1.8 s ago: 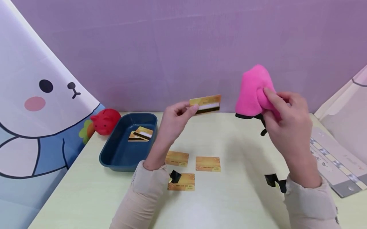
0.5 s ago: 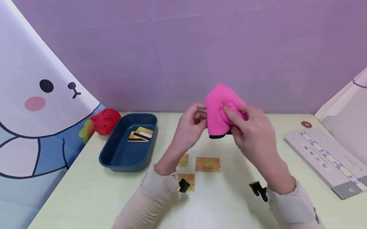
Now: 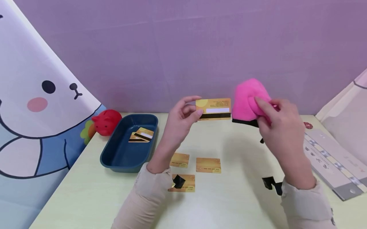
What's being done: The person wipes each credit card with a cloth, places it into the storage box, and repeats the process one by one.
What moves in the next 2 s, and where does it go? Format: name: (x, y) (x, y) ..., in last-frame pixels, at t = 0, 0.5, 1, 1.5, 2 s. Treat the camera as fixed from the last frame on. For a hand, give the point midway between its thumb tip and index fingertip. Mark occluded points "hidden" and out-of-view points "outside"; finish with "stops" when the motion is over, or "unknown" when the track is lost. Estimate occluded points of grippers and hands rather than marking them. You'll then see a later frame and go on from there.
pink cloth with black trim: (251, 102) (219, 112) (216, 115) (228, 111) (245, 106)
gold credit card: (213, 109) (212, 111) (212, 114) (211, 117) (216, 114)
left hand: (200, 105) (209, 116) (208, 118) (207, 112) (203, 109)
right hand: (259, 106) (227, 118) (221, 120) (234, 116) (252, 109)

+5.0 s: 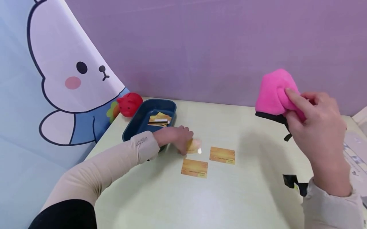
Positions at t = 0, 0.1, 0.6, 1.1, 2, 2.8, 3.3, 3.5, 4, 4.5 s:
pink cloth with black trim: (277, 97) (280, 96) (288, 94) (287, 93) (242, 108) (263, 98) (237, 107) (241, 106) (258, 104) (273, 101)
gold credit card: (193, 146) (193, 147) (210, 118) (237, 99) hidden (235, 106) (236, 107) (236, 107) (237, 109) (236, 104)
left hand: (188, 147) (188, 147) (206, 117) (227, 91) (231, 112) (226, 101) (234, 111) (232, 109) (231, 103) (226, 98)
right hand: (292, 100) (294, 99) (304, 99) (298, 97) (247, 113) (269, 102) (241, 113) (246, 112) (264, 106) (281, 103)

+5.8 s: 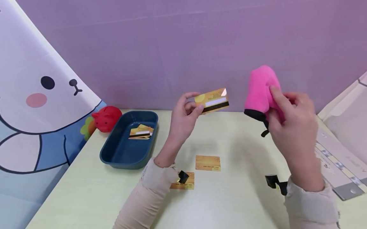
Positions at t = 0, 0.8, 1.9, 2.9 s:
pink cloth with black trim: (263, 94) (216, 114) (238, 101) (224, 112)
gold credit card: (212, 102) hidden (212, 113) (207, 116)
left hand: (201, 100) (205, 112) (203, 109) (207, 111)
right hand: (272, 96) (220, 120) (242, 106) (231, 116)

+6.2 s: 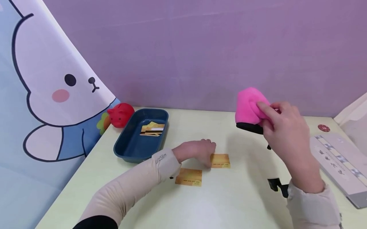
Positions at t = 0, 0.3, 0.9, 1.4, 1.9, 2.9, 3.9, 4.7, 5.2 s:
pink cloth with black trim: (252, 110) (253, 109) (255, 105) (231, 110) (219, 120) (246, 108) (227, 116) (256, 109) (261, 103)
gold credit card: (219, 161) (221, 162) (222, 123) hidden hidden (217, 112) hidden (223, 118) (218, 113)
left hand: (210, 160) (213, 160) (215, 120) (216, 115) (216, 117) (208, 109) (214, 116) (215, 117) (210, 115)
right hand: (263, 111) (264, 111) (266, 107) (239, 114) (221, 127) (253, 111) (231, 122) (266, 110) (273, 105)

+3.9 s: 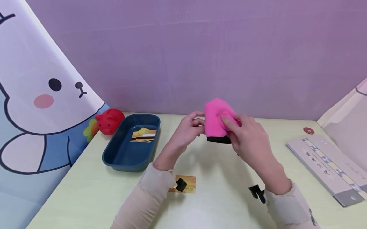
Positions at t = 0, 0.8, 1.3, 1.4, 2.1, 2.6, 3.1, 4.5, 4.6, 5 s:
pink cloth with black trim: (220, 120) (248, 113) (252, 107) (253, 106) (227, 111) (218, 119) (250, 110) (222, 119) (224, 118) (232, 116)
gold credit card: hidden (216, 122) (211, 117) (211, 117) (206, 119) (209, 116) (211, 112) hidden hidden (211, 120)
left hand: (207, 121) (208, 121) (203, 119) (201, 121) (208, 118) (206, 120) (199, 110) (207, 119) (208, 118) (207, 115)
right hand: (224, 126) (257, 114) (263, 109) (265, 108) (235, 117) (224, 125) (259, 112) (228, 125) (231, 123) (240, 119)

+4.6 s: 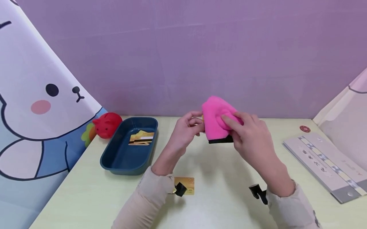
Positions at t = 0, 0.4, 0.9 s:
pink cloth with black trim: (220, 119) (228, 117) hidden
right hand: (226, 124) (236, 120) unknown

